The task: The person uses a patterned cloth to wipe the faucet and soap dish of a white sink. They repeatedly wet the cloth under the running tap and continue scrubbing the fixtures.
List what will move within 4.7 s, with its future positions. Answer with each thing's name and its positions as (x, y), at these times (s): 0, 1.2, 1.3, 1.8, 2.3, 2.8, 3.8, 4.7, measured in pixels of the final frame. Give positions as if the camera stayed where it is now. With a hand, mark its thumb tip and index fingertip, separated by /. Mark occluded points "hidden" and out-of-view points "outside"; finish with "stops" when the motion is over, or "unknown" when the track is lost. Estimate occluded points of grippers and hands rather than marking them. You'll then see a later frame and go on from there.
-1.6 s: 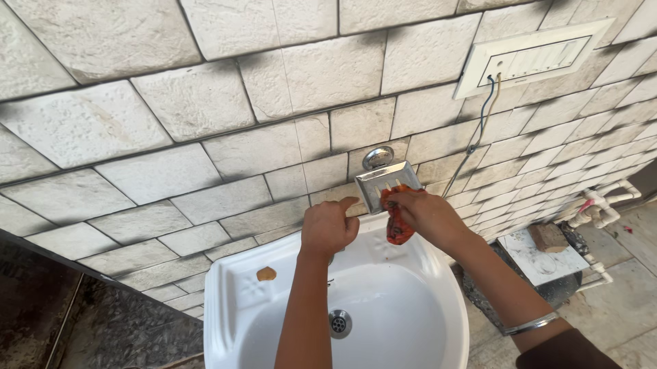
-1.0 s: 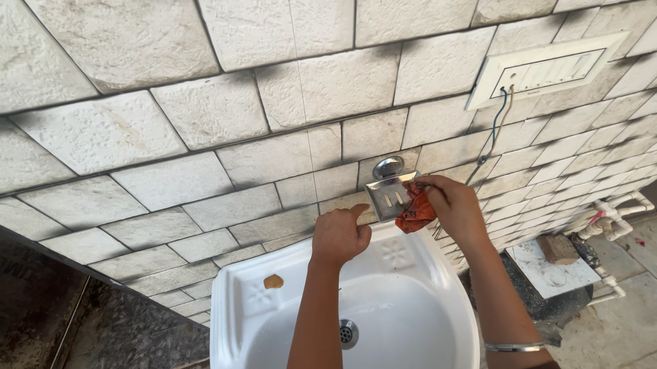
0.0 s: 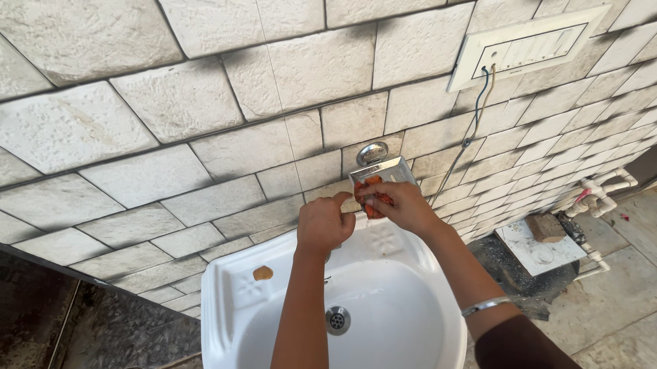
orange patterned cloth: (374, 196) (411, 188) (412, 198) (399, 202) (412, 175) (375, 207) (384, 177) (371, 180)
left hand: (347, 214)/(350, 197) (345, 217)/(352, 186) (345, 216)/(350, 186) (342, 213)/(349, 183) (340, 212)/(346, 184) (344, 208)/(337, 201) (345, 210)/(344, 195) (360, 219)/(354, 192)
right hand: (369, 204)/(362, 194) (420, 184)/(407, 174) (422, 187)/(411, 179) (409, 181)/(397, 170) (418, 171)/(407, 162) (384, 189)/(370, 179) (375, 190)/(396, 154) (378, 185)/(361, 167)

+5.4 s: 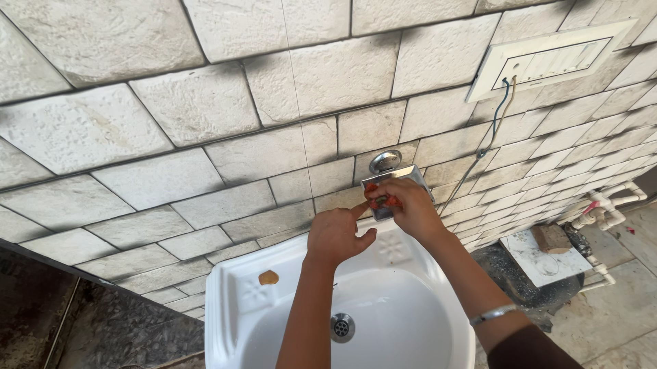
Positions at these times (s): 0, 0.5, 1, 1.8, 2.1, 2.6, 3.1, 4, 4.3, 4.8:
orange patterned cloth: (381, 198) (377, 188) (375, 190) (375, 188) (382, 203) (382, 191) (380, 198) (400, 202) (401, 192) (382, 204)
right hand: (392, 206)/(374, 192) (391, 194)/(373, 183) (388, 202)/(371, 188) (385, 198)/(368, 185) (389, 211)/(374, 199) (394, 199)/(377, 186) (392, 208)/(373, 195) (420, 207)/(400, 201) (415, 204)/(397, 196) (395, 208)/(378, 198)

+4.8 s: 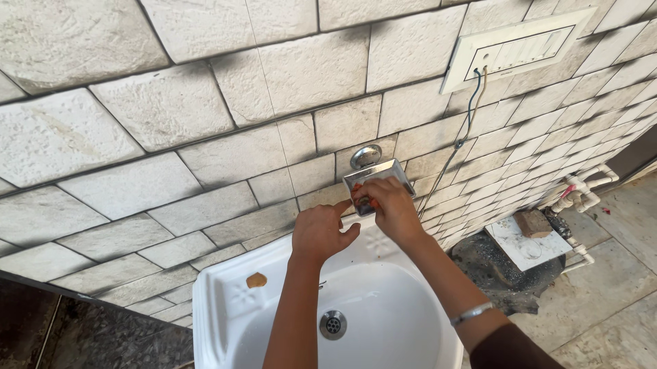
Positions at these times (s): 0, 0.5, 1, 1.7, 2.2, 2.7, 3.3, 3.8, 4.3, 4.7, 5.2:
orange patterned cloth: (364, 197) (380, 173) (392, 149) (377, 147) (366, 253) (336, 276) (316, 290) (318, 324) (318, 310) (315, 313) (315, 285)
left hand: (357, 229)/(350, 205) (356, 226)/(351, 201) (357, 224)/(352, 204) (356, 225)/(350, 207) (341, 223)/(347, 211) (335, 221)/(340, 209) (324, 280)/(311, 271) (310, 291)/(309, 293) (315, 297)/(310, 304) (298, 295)/(302, 293) (319, 283)/(312, 288)
right hand: (377, 200)/(360, 191) (366, 186)/(375, 162) (381, 149)/(391, 134) (361, 152)/(370, 144) (364, 267)/(369, 237) (328, 276)/(327, 258) (330, 277)/(323, 268) (306, 311)/(302, 295) (326, 274)/(328, 271) (301, 291)/(304, 292) (325, 275)/(305, 287)

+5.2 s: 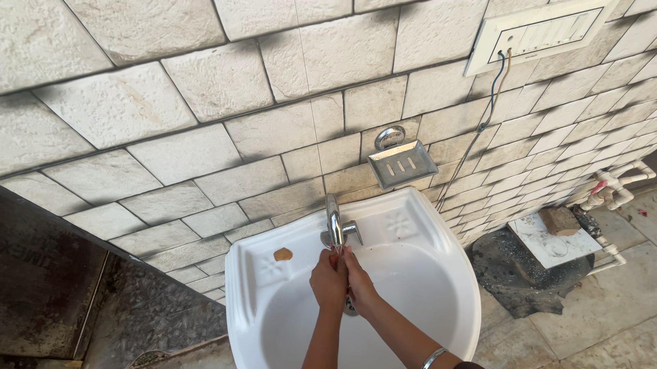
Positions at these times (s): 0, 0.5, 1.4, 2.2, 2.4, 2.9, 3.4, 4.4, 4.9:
orange patterned cloth: (340, 258) (318, 262) (344, 286) (430, 211) (432, 139) (401, 158) (398, 154) (400, 162) (413, 169)
left hand: (343, 257)/(336, 262) (357, 260)/(342, 249) (349, 247)/(353, 246) (363, 225)/(364, 243) (360, 240)/(361, 242) (339, 195)/(334, 187) (347, 211)/(367, 171) (365, 218)/(368, 170) (364, 214)/(367, 171)
right hand: (349, 249)/(330, 261) (352, 255)/(327, 251) (344, 265)/(341, 268) (445, 210)/(444, 191) (434, 161)/(435, 132) (382, 181)/(379, 161) (395, 173)/(390, 154) (385, 185)/(381, 169) (382, 183)/(369, 157)

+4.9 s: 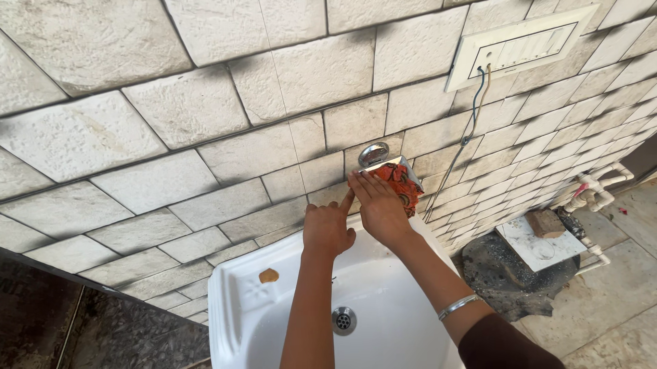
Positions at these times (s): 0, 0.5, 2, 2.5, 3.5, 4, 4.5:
right hand: (366, 199)/(352, 174) (366, 208)/(366, 184) (371, 162)/(371, 157) (377, 153)/(380, 149) (389, 148)/(394, 148) (391, 152)/(394, 145) (371, 163)/(369, 157)

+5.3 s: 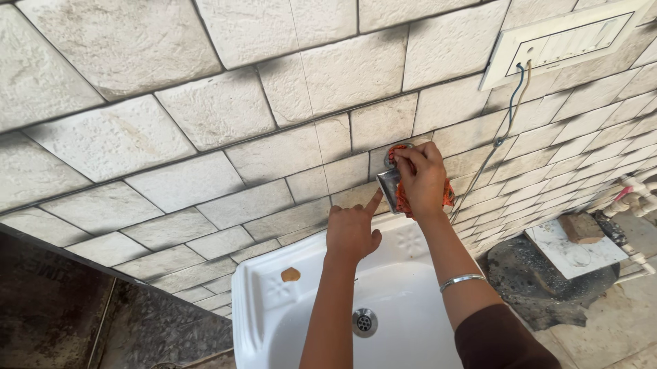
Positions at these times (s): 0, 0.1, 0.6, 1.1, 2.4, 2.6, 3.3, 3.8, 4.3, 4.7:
orange patterned cloth: (416, 187) (417, 186) (416, 193) (418, 195) (417, 192) (415, 192) (424, 194) (430, 179) (446, 176) (430, 179)
right hand: (399, 161)/(398, 154) (392, 168)/(387, 161) (389, 180)/(387, 175) (401, 172)/(402, 169) (411, 160)/(414, 156) (417, 159)/(420, 156) (412, 170)/(410, 164) (414, 182)/(410, 162) (430, 185)/(424, 160) (417, 185)/(409, 163)

